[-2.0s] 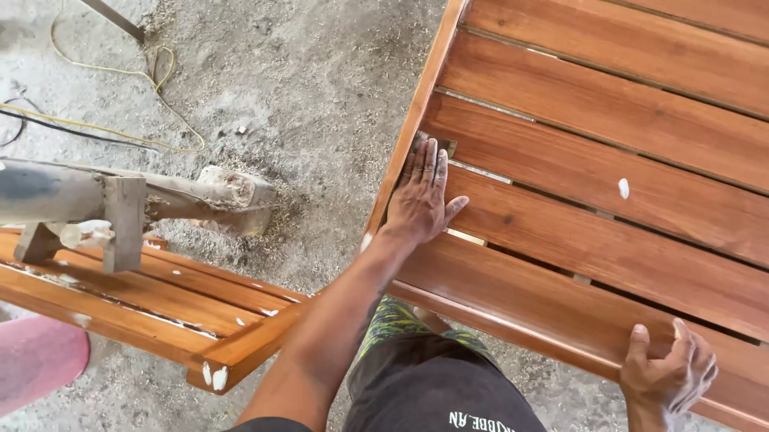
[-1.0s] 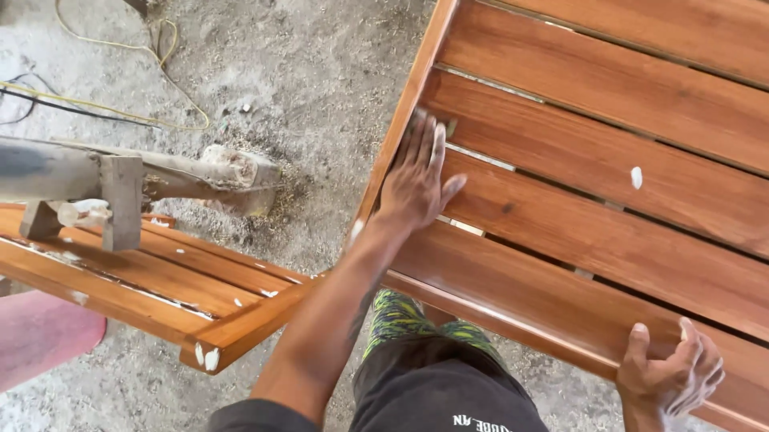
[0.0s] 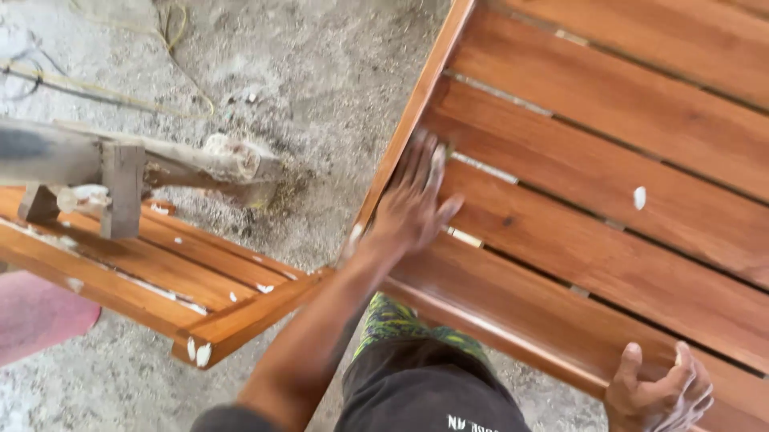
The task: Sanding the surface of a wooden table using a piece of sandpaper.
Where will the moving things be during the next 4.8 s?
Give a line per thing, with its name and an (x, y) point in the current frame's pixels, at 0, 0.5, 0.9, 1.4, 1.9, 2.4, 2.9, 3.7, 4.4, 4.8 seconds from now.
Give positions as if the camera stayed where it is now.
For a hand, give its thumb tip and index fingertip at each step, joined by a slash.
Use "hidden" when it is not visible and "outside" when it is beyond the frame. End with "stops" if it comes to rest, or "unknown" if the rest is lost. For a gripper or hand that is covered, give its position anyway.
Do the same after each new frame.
piece of dark sandpaper: (430, 149) (443, 111) (442, 97) (446, 102) (431, 126) (403, 179) (409, 166) (436, 114) (447, 84) (452, 77)
left hand: (457, 198)/(434, 148) (470, 164)/(447, 119) (470, 166)/(446, 118) (477, 152)/(451, 103) (467, 162)/(439, 115) (440, 221)/(418, 174) (444, 217)/(418, 170) (471, 156)/(442, 110) (477, 130)/(451, 84) (480, 122)/(454, 76)
right hand: (635, 342)/(680, 348) (631, 347)/(677, 350) (628, 339)/(672, 343) (627, 343)/(666, 344) (622, 344)/(665, 341) (624, 340)/(664, 340) (620, 336)/(662, 337) (618, 338)/(660, 337) (618, 338)/(657, 340) (614, 345)/(654, 345)

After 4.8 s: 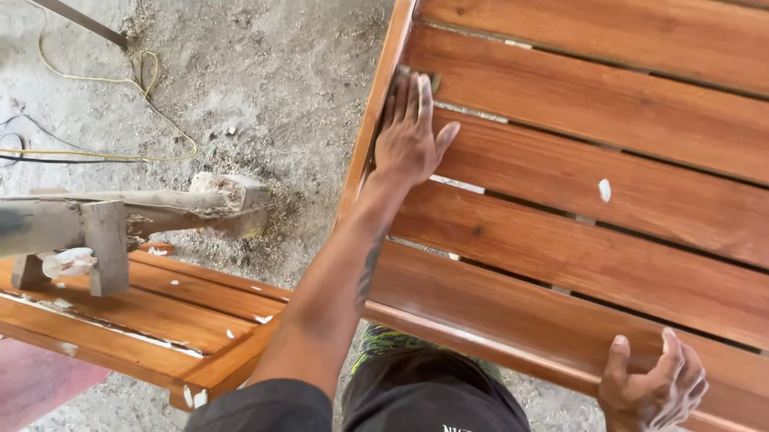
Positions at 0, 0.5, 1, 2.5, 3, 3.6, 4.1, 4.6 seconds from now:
piece of dark sandpaper: (416, 85) (400, 125) (410, 120) (554, 219) (514, 227) (506, 256) (481, 240) (489, 239)
left hand: (451, 126)/(419, 83) (434, 164)/(402, 122) (442, 161)/(411, 118) (526, 272)/(551, 229) (493, 279)/(511, 235) (483, 305)/(511, 263) (471, 289)/(490, 246) (500, 280)/(516, 243)
right hand: (624, 338)/(667, 335) (617, 344)/(659, 340) (612, 345)/(657, 342) (636, 331)/(683, 346) (639, 333)/(681, 351) (639, 335)/(683, 351) (621, 337)/(678, 348) (606, 333)/(663, 344)

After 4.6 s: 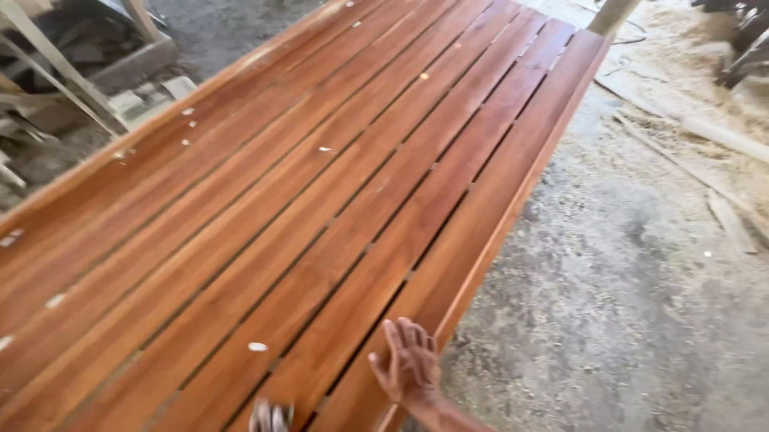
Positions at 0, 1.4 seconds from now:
piece of dark sandpaper: (273, 415) (289, 361)
left hand: (318, 416)/(289, 390) (326, 358)/(288, 348)
right hand: (373, 354)/(388, 321) (411, 284)/(410, 257)

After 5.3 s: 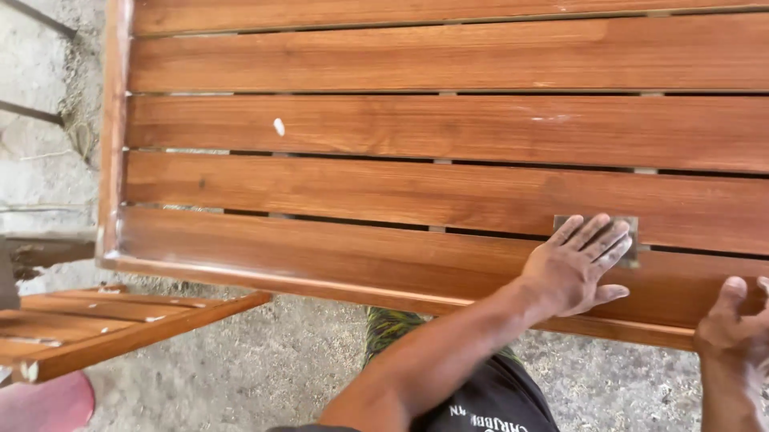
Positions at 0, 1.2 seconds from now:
piece of dark sandpaper: (597, 238) (245, 194)
left hand: (614, 283)/(617, 234) (269, 208)/(252, 188)
right hand: (741, 282)/(757, 280) (736, 286)/outside

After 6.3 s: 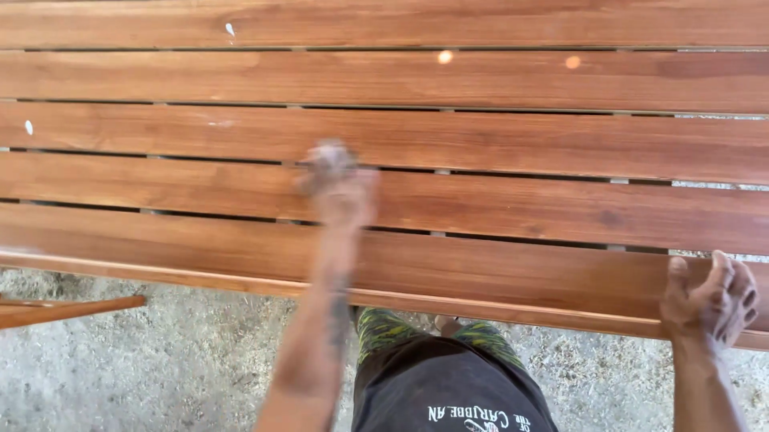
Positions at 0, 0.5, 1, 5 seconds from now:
piece of dark sandpaper: (327, 166) (317, 174) (602, 255) (685, 241)
left hand: (310, 175)/(325, 157) (321, 185)/(318, 158) (612, 295)/(610, 251) (660, 229)/(692, 229)
right hand: (684, 258)/(719, 257) (686, 273)/(717, 270) (680, 263)/(694, 262) (765, 422)/(752, 422)

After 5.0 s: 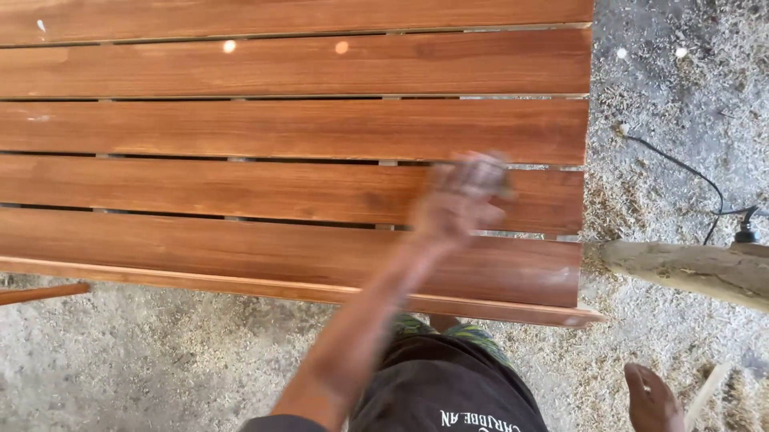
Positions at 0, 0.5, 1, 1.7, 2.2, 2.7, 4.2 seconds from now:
piece of dark sandpaper: (481, 176) (499, 183) (226, 189) (260, 201) (611, 181) (619, 219) (612, 180)
left hand: (462, 166)/(479, 163) (486, 195)/(488, 172) (258, 203)/(227, 185) (298, 219)/(265, 196) (628, 232)/(626, 183) (631, 257)/(635, 206) (626, 231)/(629, 184)
right hand: (634, 368)/(632, 369) (625, 374)/(623, 378) (634, 366)/(632, 382) (625, 382)/(620, 397) (640, 425)/(630, 427) outside (612, 415)/(598, 426)

